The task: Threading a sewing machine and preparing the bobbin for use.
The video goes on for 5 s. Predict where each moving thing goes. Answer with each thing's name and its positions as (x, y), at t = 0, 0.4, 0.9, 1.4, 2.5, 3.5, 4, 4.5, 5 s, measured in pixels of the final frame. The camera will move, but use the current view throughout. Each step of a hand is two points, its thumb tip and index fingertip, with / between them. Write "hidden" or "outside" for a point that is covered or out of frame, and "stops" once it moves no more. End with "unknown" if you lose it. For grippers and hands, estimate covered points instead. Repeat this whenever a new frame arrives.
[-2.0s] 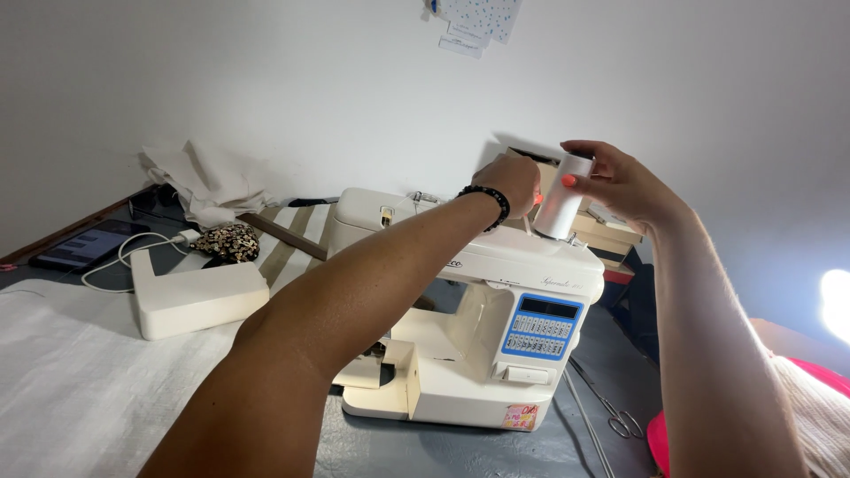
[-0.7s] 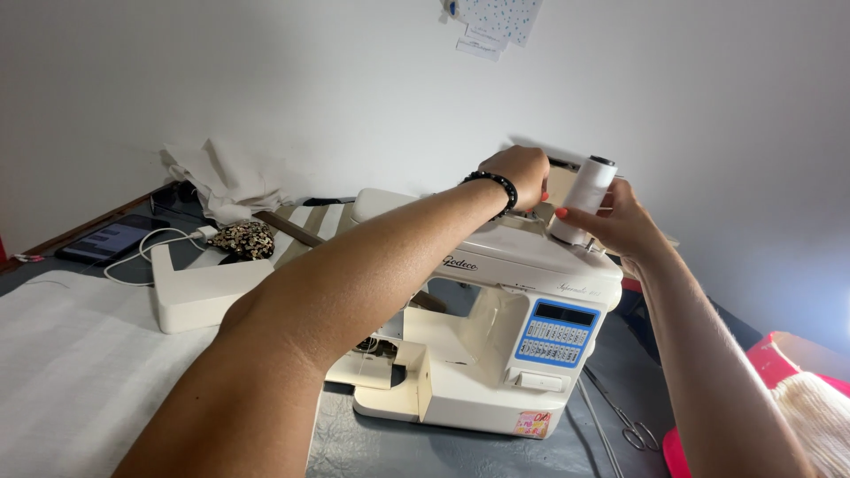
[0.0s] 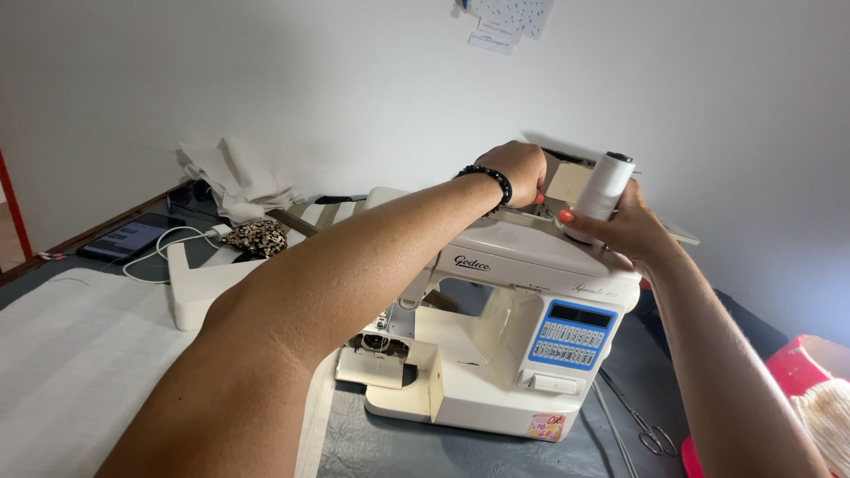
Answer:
white thread spool: (599, 198) (600, 199) (599, 199) (601, 197) (577, 194) stops
strand of white thread: hidden hidden hidden hidden (467, 202) (440, 203) (461, 213) (433, 209) (443, 214)
left hand: (533, 197)/(537, 198) (535, 201)/(540, 201) (537, 203)/(542, 201) (538, 204)/(543, 207) (428, 182)/(429, 193) (441, 205)/(440, 209) (453, 211)/(462, 219) (410, 198)/(416, 209) (432, 212)/(453, 212)
right hand: (563, 225)/(603, 188) (564, 223)/(601, 184) (564, 236)/(603, 188) (559, 224)/(597, 188) (501, 200)/(501, 186) (446, 203)/(444, 194) (465, 223)/(464, 218) (456, 209)/(443, 216) (457, 199)/(437, 215)

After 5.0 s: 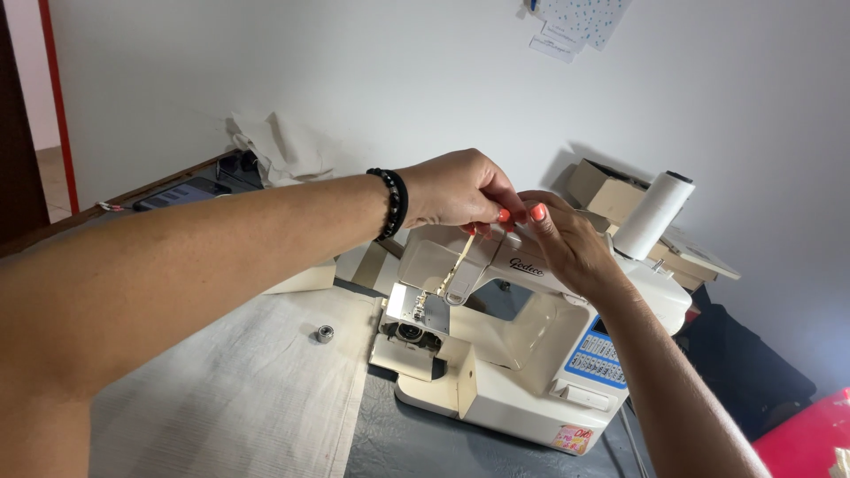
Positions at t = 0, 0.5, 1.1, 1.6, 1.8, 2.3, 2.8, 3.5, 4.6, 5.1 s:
strand of white thread: (513, 218) (503, 197) (505, 193) (505, 194) (503, 196) (507, 203) (508, 211) (508, 220) (498, 294) (467, 330)
left hand: (503, 215)/(522, 217) (478, 190)/(497, 180) (471, 201)/(500, 183) (465, 200)/(492, 180) (469, 206)/(497, 186) (471, 223)/(498, 190) (472, 237)/(501, 204) (469, 242)/(495, 222) (488, 300)/(490, 299) (471, 321)/(468, 351)
right hand: (534, 206)/(503, 218) (623, 186)/(553, 201) (532, 210)/(502, 214) (606, 184)/(523, 201) (543, 206)/(496, 215) (610, 178)/(518, 211) (588, 191)/(515, 215) (500, 265)/(520, 219) (455, 376)/(457, 379) (407, 468)/(402, 464)

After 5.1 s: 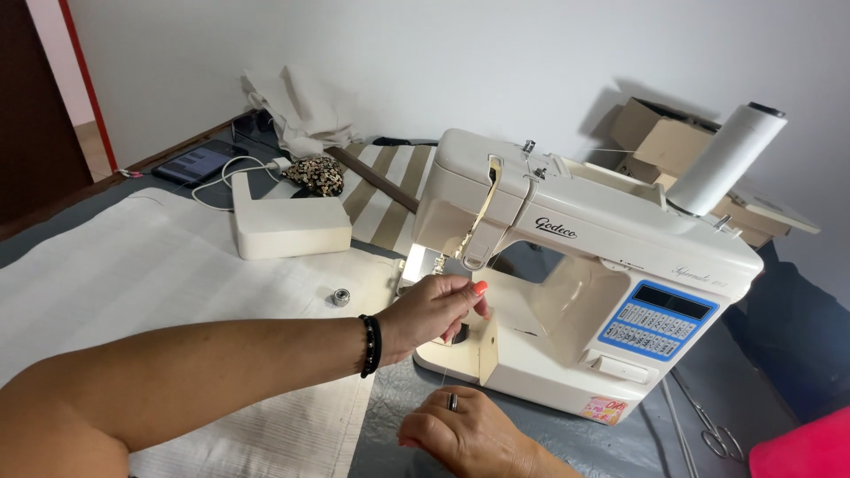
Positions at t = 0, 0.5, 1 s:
strand of white thread: (481, 295) (452, 260) (453, 245)
left hand: (484, 285)/(482, 317) (443, 258)/(447, 282) (427, 218)/(427, 239)
right hand: (409, 440)/(405, 434) (402, 442)/(405, 442) (750, 310)/(714, 312)

